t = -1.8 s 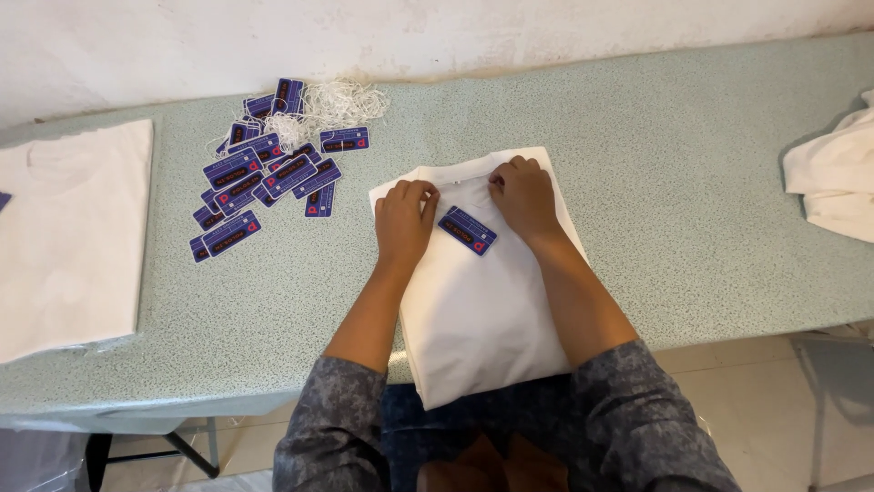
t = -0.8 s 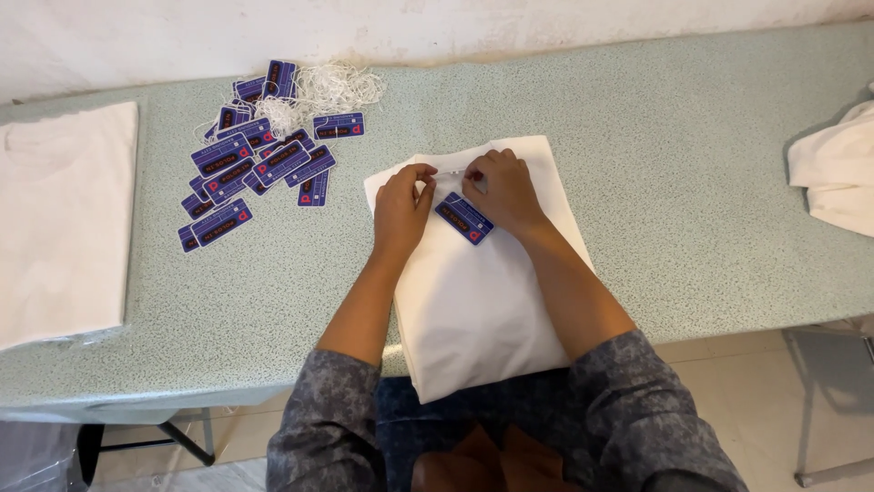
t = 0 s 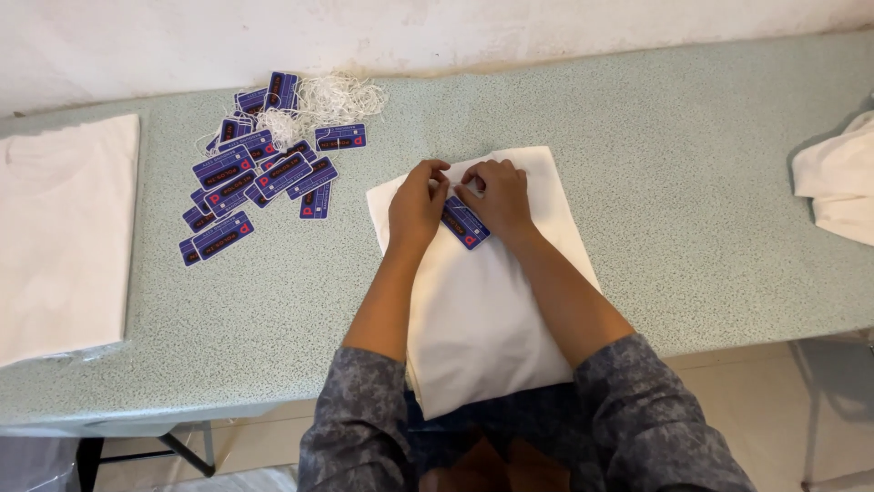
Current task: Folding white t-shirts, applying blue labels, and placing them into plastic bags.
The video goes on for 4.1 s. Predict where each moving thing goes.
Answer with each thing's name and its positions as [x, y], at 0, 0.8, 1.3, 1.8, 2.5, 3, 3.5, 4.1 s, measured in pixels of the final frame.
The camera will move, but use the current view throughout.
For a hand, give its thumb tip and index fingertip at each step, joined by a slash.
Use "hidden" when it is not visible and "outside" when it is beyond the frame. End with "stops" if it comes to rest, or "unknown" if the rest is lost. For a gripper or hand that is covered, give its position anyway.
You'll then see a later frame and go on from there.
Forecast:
right hand: [458, 187]/[467, 183] [457, 188]/[467, 184] [457, 188]/[467, 185] [457, 188]/[467, 186] [457, 190]/[464, 189] [456, 189]/[464, 188] [464, 178]/[468, 179] [481, 168]/[478, 167]

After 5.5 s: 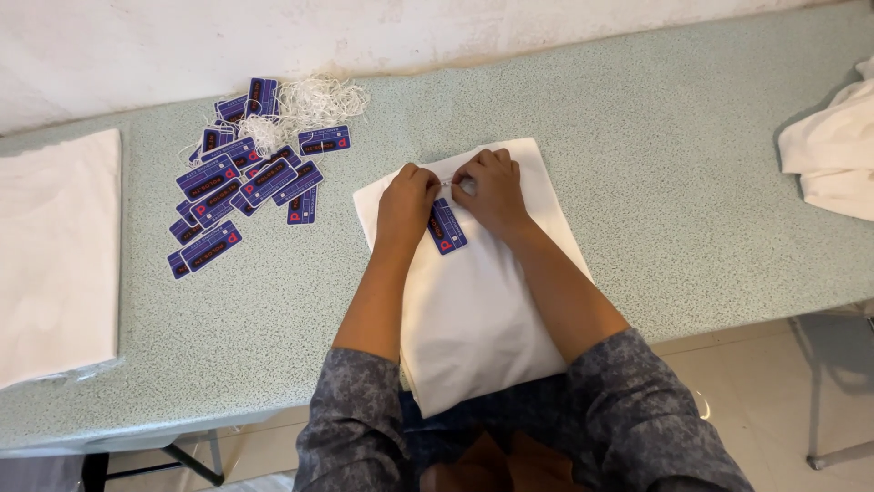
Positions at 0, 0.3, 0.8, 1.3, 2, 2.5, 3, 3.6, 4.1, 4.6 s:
right hand: [451, 188]/[459, 185] [452, 189]/[459, 185] [453, 186]/[458, 181] [455, 186]/[457, 182] [451, 182]/[455, 178] [459, 171]/[459, 167] [465, 181]/[469, 178] [466, 162]/[466, 160] [463, 172]/[464, 165] [452, 179]/[450, 170]

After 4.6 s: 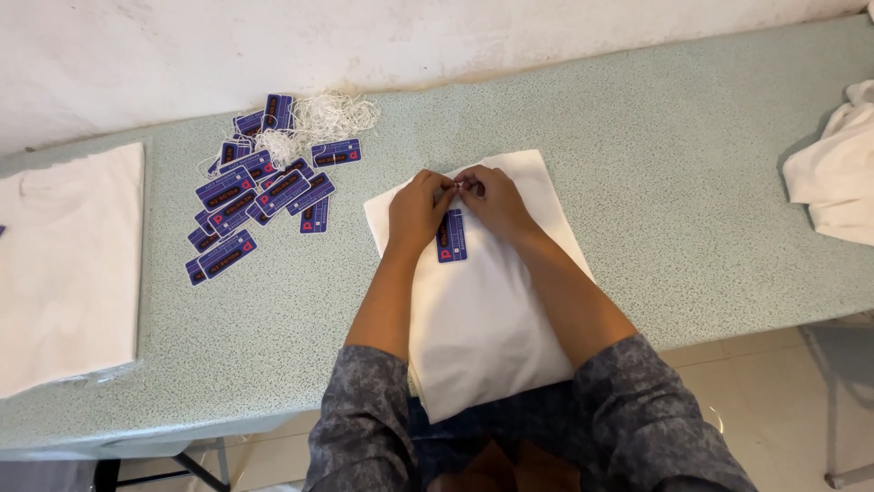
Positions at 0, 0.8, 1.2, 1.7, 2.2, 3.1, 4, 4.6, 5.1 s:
folded white t-shirt: [479, 286] [478, 287] [478, 286] [473, 282] [477, 281] [491, 263] [530, 260] stops
blue label tag: [452, 236] [451, 236] [450, 236] [450, 236] [461, 257] [513, 265] stops
left hand: [456, 191]/[451, 188] [456, 193]/[453, 190] [457, 193]/[452, 189] [438, 218]/[432, 211] [473, 282]/[446, 250] [477, 305]/[437, 266] outside outside [101, 482]/[89, 467]
right hand: [460, 191]/[458, 182] [463, 181]/[461, 177] [461, 185]/[460, 181] [458, 185]/[458, 181] [492, 159]/[486, 148] [513, 278]/[525, 236] [394, 420]/[370, 386] [323, 370]/[314, 326] [329, 363]/[314, 323]

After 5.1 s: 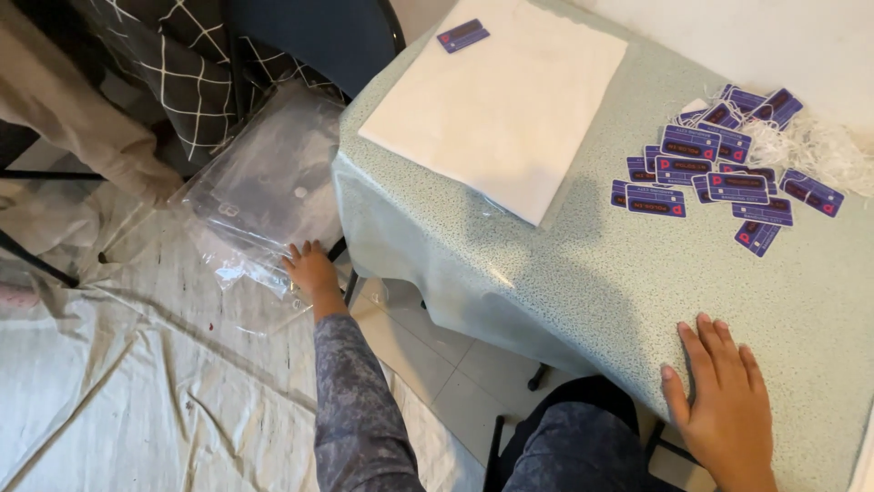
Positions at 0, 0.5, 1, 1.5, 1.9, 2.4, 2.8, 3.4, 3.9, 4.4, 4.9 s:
clear plastic bag: [266, 191] [270, 238] outside outside outside outside outside outside outside outside [818, 388]
left hand: [318, 257]/[315, 238] [231, 331]/[244, 323] outside outside outside [654, 374]/[662, 383] outside outside [713, 485]/[754, 419] [682, 366]/[711, 356] [584, 289]/[584, 279]
right hand: [668, 372]/[684, 329] [652, 365]/[674, 323] outside outside outside outside outside [709, 484]/outside [609, 463]/[608, 446] [650, 447]/[652, 414] [743, 439]/[734, 406]

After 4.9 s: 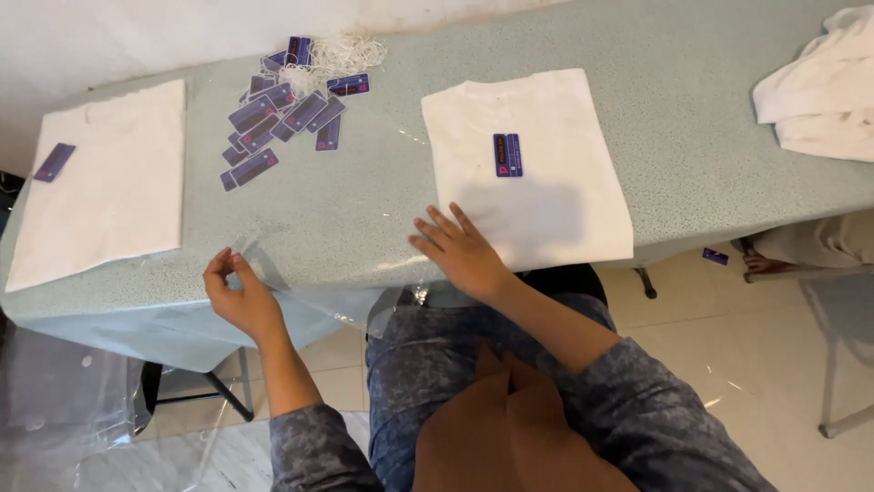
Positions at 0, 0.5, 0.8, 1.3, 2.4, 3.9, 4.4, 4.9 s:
folded white t-shirt: [526, 169] [526, 169] [527, 173] [604, 174] [636, 161] [528, 206] [516, 166] [540, 160]
clear plastic bag: [348, 205] [330, 199] [329, 189] [332, 172] [332, 166] [328, 193] stops
left hand: [238, 256]/[227, 250] [419, 277]/[399, 233] [395, 263]/[396, 237] [379, 239]/[377, 242] [401, 237]/[393, 237] [442, 210]/[441, 202] [444, 201]/[445, 188] [506, 272]/[439, 207]
right hand: [435, 253]/[411, 240] [435, 235]/[418, 206] [539, 264]/[514, 231] [720, 248]/[705, 212] [659, 133]/[675, 115] [506, 197]/[508, 188] [494, 149]/[499, 131] [518, 150]/[533, 120]

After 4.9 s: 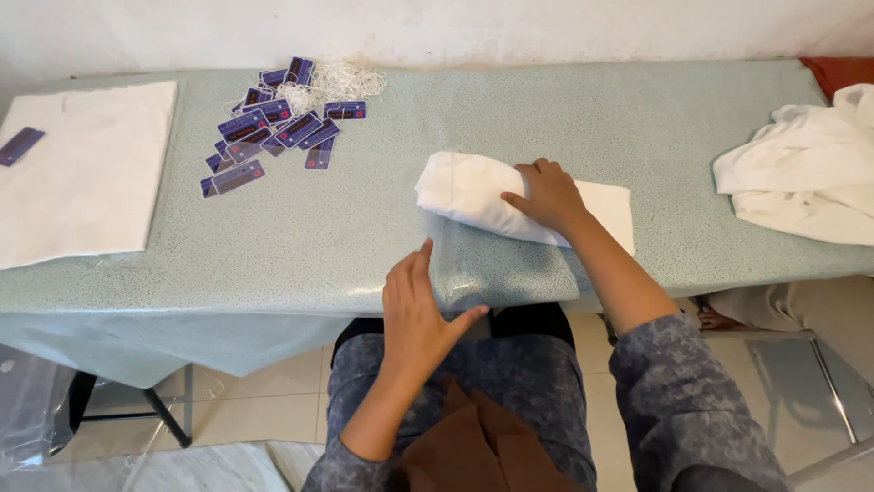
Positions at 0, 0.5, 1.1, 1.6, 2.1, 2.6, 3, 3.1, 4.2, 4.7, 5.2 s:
folded white t-shirt: [522, 205] [518, 205] [516, 207] [511, 216] [503, 230] [496, 233] [495, 241] [496, 242] [504, 251] stops
clear plastic bag: [314, 216] [312, 221] [311, 221] [310, 222] [309, 225] [308, 230] stops
left hand: [485, 309]/[426, 240] [444, 308]/[436, 278] [426, 302]/[429, 271] [417, 297]/[412, 271] [424, 302]/[423, 307] [447, 315]/[439, 316] [479, 343]/[482, 330] [483, 330]/[491, 320] [516, 328]/[519, 320] [512, 333]/[517, 327] [513, 338]/[516, 332]
right hand: [503, 194]/[518, 169] [505, 185]/[516, 171] [492, 192]/[495, 177] [461, 267]/[441, 249] [443, 311]/[415, 292] [431, 331]/[408, 311] [503, 266]/[509, 233] [514, 248]/[522, 225] [517, 258]/[504, 241] unknown

